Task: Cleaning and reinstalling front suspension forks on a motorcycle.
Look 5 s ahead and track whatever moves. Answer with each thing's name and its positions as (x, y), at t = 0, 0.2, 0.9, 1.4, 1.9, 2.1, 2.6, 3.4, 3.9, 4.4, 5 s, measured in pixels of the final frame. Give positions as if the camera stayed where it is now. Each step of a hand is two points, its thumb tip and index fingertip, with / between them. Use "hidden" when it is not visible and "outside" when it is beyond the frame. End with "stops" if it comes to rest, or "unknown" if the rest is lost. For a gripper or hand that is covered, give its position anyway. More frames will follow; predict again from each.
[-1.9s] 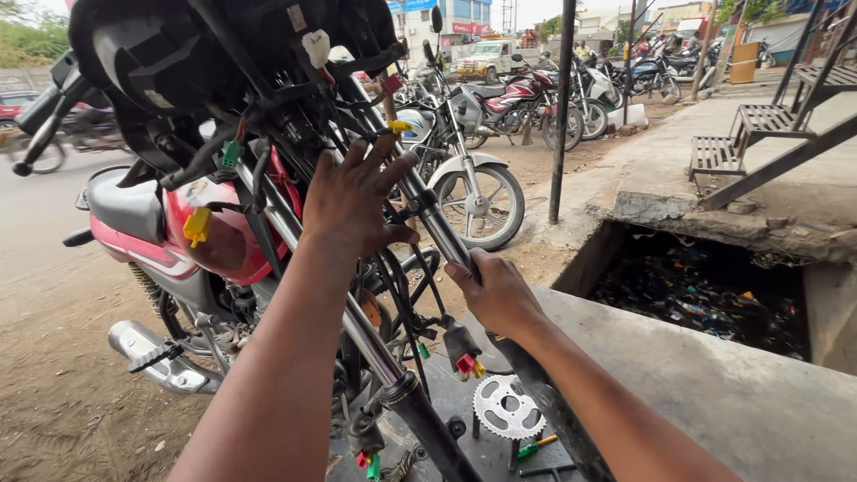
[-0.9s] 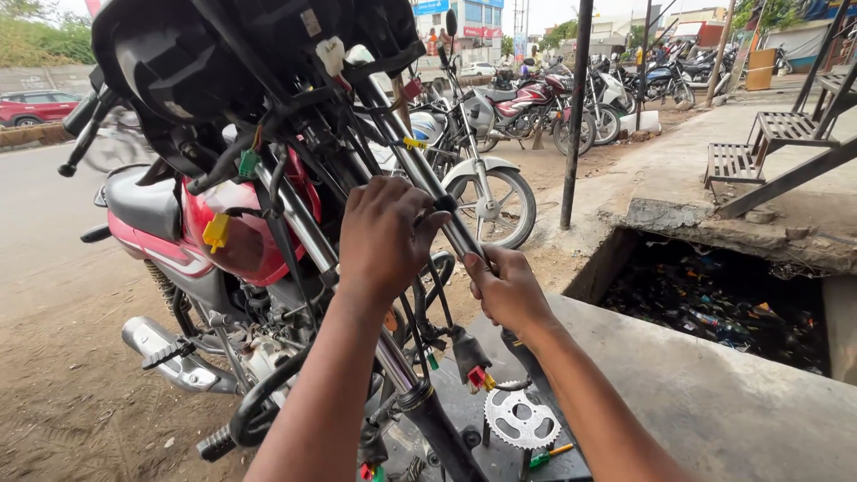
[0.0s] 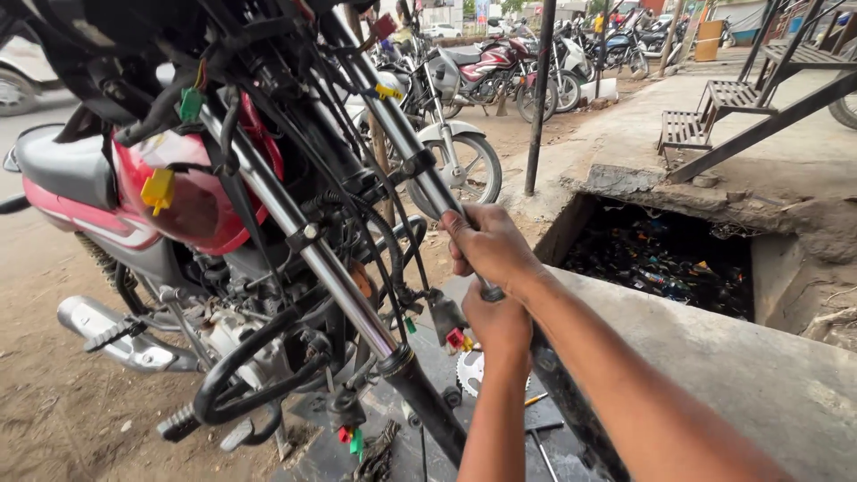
chrome and black fork leg: (493, 293) (487, 302) (477, 286) (508, 294) (496, 276) (487, 268) (476, 257) (477, 257) (477, 255) (482, 257) (485, 257)
steel ring spanner: hidden hidden outside outside outside (590, 341) (528, 167) (460, 102) (476, 150) (472, 94) (459, 91)
left hand: (525, 280)/(509, 275) (515, 286)/(502, 286) (502, 283)/(493, 275) (525, 285)/(522, 284) (519, 272)/(507, 262) (514, 262)/(500, 250) (508, 248)/(496, 246) (510, 255)/(496, 248) (509, 247)/(494, 247) (518, 257)/(505, 253) (521, 257)/(505, 253)
right hand: (442, 216)/(442, 237) (474, 238)/(471, 233) outside outside (614, 479)/outside (593, 338)/(584, 341) (471, 155)/(453, 133) (428, 122)/(389, 122) (423, 139)/(412, 117) (425, 138)/(384, 142) (426, 134)/(392, 138)

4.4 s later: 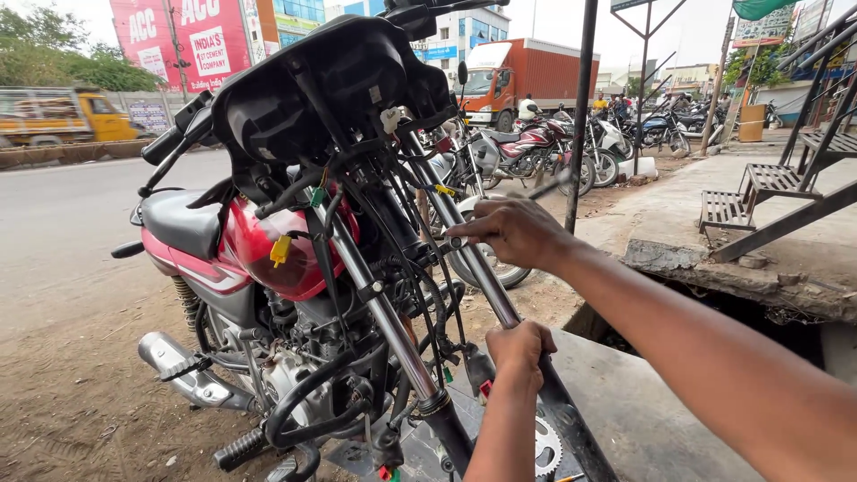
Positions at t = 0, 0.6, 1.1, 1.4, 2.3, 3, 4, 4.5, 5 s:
chrome and black fork leg: (518, 335) (520, 335) (520, 334) (517, 338) (517, 329) (515, 325) (521, 341) (518, 343) (507, 321)
steel ring spanner: (513, 208) (503, 206) (483, 200) (520, 275) (508, 203) (469, 187) (474, 263) (426, 226) (437, 279)
left hand: (549, 338)/(538, 333) (552, 338)/(539, 333) (550, 337)/(535, 331) (545, 316)/(531, 322) (552, 334)/(536, 327) (552, 331)/(535, 321) (549, 318)/(536, 317) stops
right hand: (476, 239)/(445, 241) (477, 237)/(452, 239) (469, 231)/(473, 207) (468, 245)/(488, 248) (473, 234)/(492, 230) (464, 220)/(481, 202) (415, 271)/(450, 286) (372, 281)/(397, 262) (380, 286)/(402, 289)

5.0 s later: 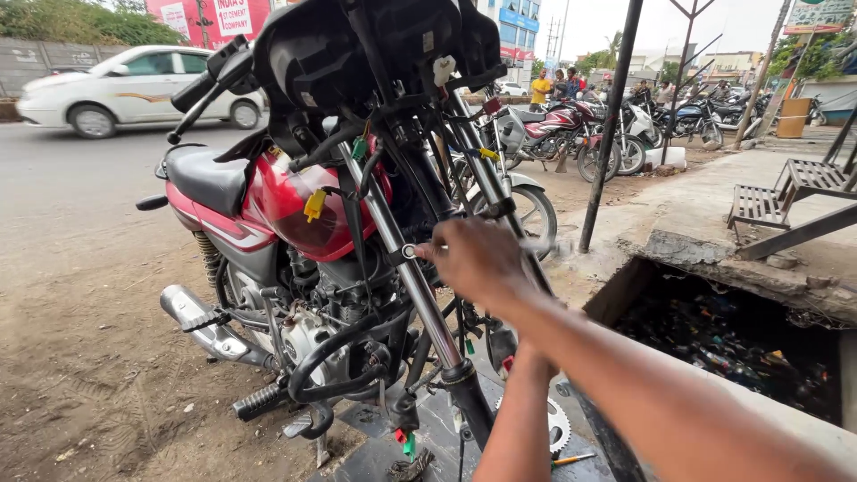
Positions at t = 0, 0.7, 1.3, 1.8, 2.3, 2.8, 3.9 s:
chrome and black fork leg: (546, 297) (566, 328) (566, 328) (558, 318) (547, 320) stops
chrome and black fork leg: (458, 374) (458, 369) (443, 360) (439, 362) (435, 362) stops
steel ring spanner: (474, 250) (652, 337) hidden hidden hidden hidden hidden
left hand: (585, 299)/(574, 299) (439, 317)/(430, 333) (476, 378)/(444, 374) (472, 398)/(470, 381) (467, 402)/(466, 379) (479, 396)/(476, 392) (473, 397)/(471, 404)
right hand: (418, 254)/(439, 258) (629, 309)/(624, 312) outside (562, 423)/(547, 398) (553, 406)/(566, 407) (554, 405)/(565, 407) (546, 420)/(552, 412)

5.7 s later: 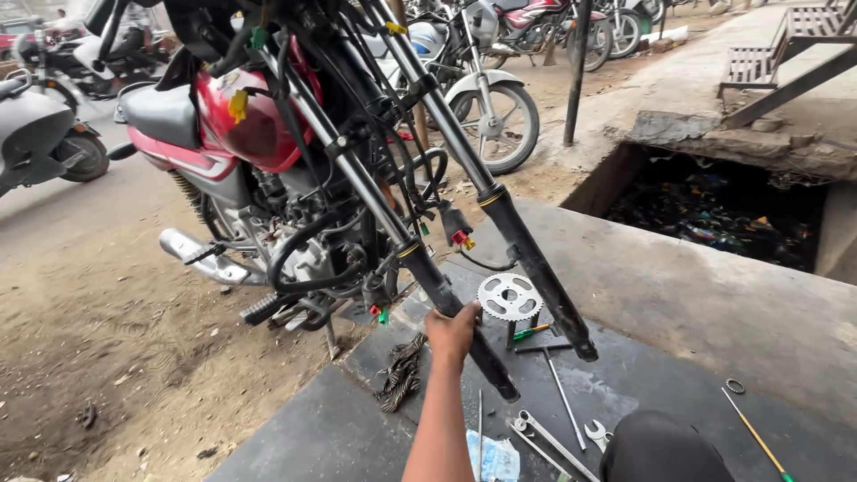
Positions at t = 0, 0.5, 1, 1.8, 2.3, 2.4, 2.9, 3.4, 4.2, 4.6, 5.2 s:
chrome and black fork leg: (410, 249) (394, 255) (395, 241) (391, 235) stops
light blue patterned rag: hidden hidden outside (538, 283) (513, 282) (570, 374) (410, 270) (482, 371) (524, 374) (462, 358) (502, 439)
left hand: (475, 303)/(468, 310) (466, 312)/(454, 318) (390, 203)/(381, 211) (402, 227)/(397, 224) (401, 229)/(396, 226) (399, 230)/(395, 227) (412, 232)/(412, 220) (408, 229)/(409, 219) (413, 232)/(409, 226) stops

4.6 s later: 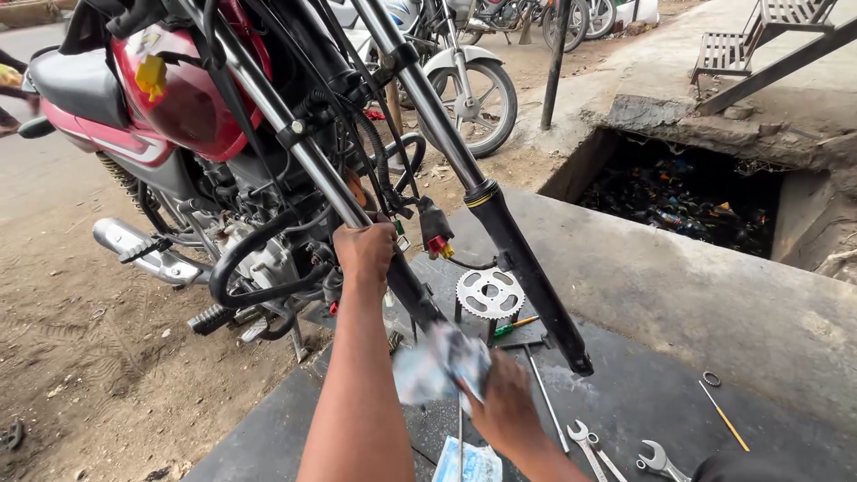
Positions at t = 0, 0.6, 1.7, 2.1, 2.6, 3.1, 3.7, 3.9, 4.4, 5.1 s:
light blue patterned rag: (443, 364) (483, 448) (575, 307) (467, 191) (470, 192) (540, 208) (454, 133) (476, 163) (569, 347) (523, 277)
right hand: (467, 388)/(484, 356) (520, 454)/(513, 409) (584, 306)/(588, 284) (454, 178)/(473, 163) (463, 174)/(472, 164) (554, 185)/(551, 177) (432, 129)/(453, 103) (462, 180)/(482, 161) (568, 349)/(575, 336) (503, 290)/(519, 277)

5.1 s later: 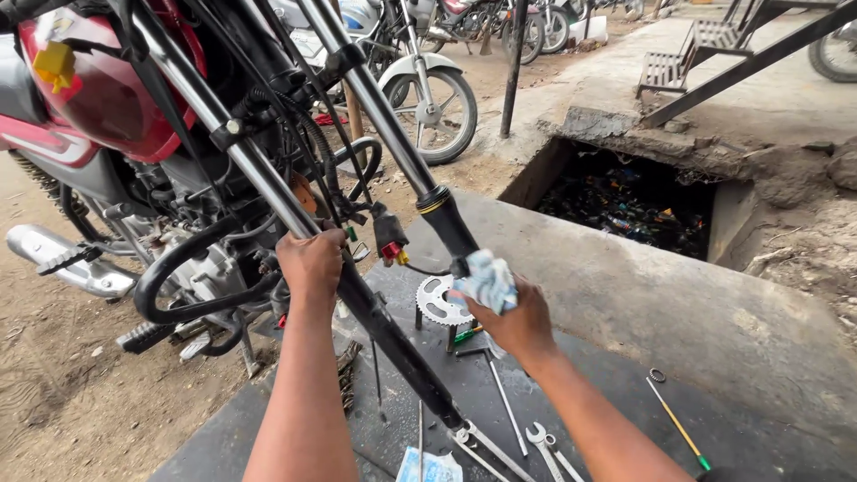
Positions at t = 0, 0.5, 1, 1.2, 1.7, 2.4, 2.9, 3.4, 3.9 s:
light blue patterned rag: (486, 284) (527, 347) (493, 434) (483, 422) (441, 402) (499, 469) outside (484, 297) (520, 334)
right hand: (467, 298)/(482, 284) (509, 357)/(524, 357) (493, 459)/(502, 397) (474, 430)/(483, 390) (432, 408)/(436, 381) (494, 475)/(490, 457) outside/(500, 467) (496, 301)/(500, 247) (489, 341)/(502, 335)

